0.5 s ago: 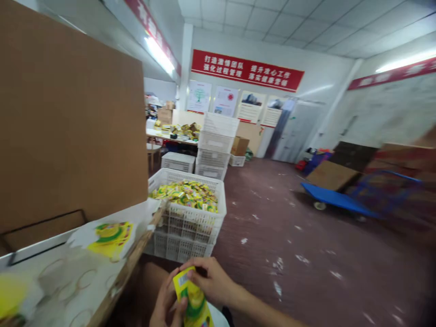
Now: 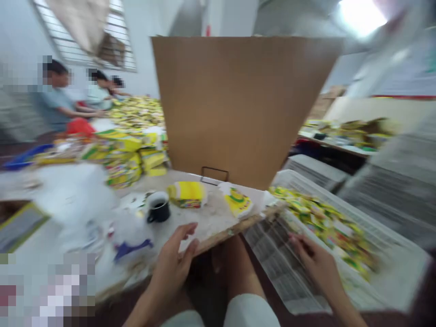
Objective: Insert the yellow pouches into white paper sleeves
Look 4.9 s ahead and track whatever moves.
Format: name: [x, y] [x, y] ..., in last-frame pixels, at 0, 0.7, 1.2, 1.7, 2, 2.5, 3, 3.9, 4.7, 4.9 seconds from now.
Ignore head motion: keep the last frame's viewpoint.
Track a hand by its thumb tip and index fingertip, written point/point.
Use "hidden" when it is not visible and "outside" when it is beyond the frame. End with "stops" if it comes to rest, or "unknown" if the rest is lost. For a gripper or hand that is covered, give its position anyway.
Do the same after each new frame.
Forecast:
pink smartphone: [60, 300] outside outside outside outside outside outside outside outside outside
left hand: [196, 242]/[197, 228] [61, 322]/[27, 315] outside outside outside outside outside outside outside outside
right hand: [295, 239]/[290, 235] [232, 313]/[223, 306] outside outside outside outside outside outside outside outside

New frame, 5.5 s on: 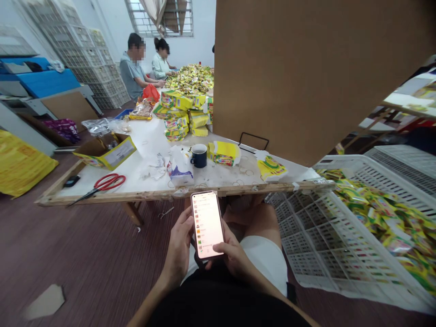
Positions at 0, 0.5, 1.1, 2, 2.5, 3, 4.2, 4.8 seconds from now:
left hand: [194, 216]/[196, 203] [194, 216]/[196, 203] [196, 217]/[197, 203] [195, 216]/[198, 206] [196, 216]/[198, 208] [197, 217]/[198, 208] [198, 219]/[199, 209] [201, 227]/[199, 208]
right hand: [212, 247]/[209, 219] [211, 239]/[208, 218] [211, 245]/[209, 221] [212, 242]/[209, 221] stops

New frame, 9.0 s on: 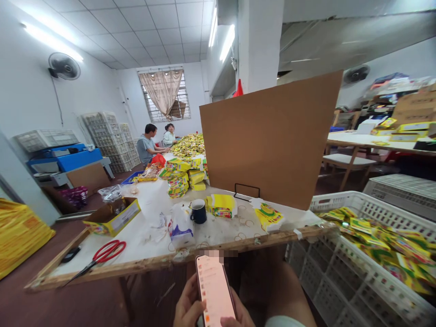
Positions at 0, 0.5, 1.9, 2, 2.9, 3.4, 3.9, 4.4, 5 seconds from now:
left hand: [203, 298]/[201, 273] [207, 303]/[206, 274] stops
right hand: [227, 320]/[213, 285] [225, 320]/[216, 283] [222, 314]/[219, 288] [223, 320]/[219, 288] [222, 310]/[218, 285] outside/[220, 284] outside/[220, 287] [224, 317]/[220, 287] [224, 324]/[220, 288]

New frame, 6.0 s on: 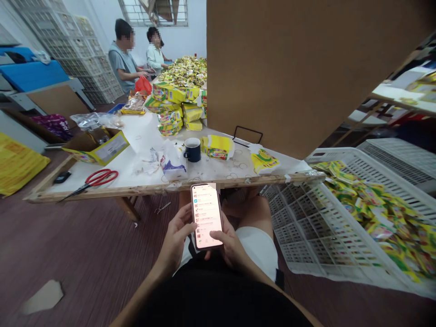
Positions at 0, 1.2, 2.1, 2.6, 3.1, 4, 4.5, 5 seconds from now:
right hand: [209, 233]/[208, 212] [209, 232]/[208, 212] [210, 227]/[208, 210] [211, 228]/[209, 211] [210, 232]/[209, 213] [213, 249]/[204, 211] stops

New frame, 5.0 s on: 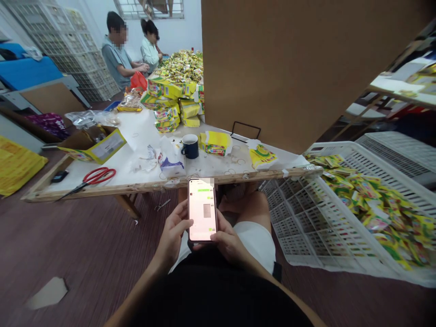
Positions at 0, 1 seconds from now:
left hand: [194, 220]/[194, 198] [201, 227]/[198, 199]

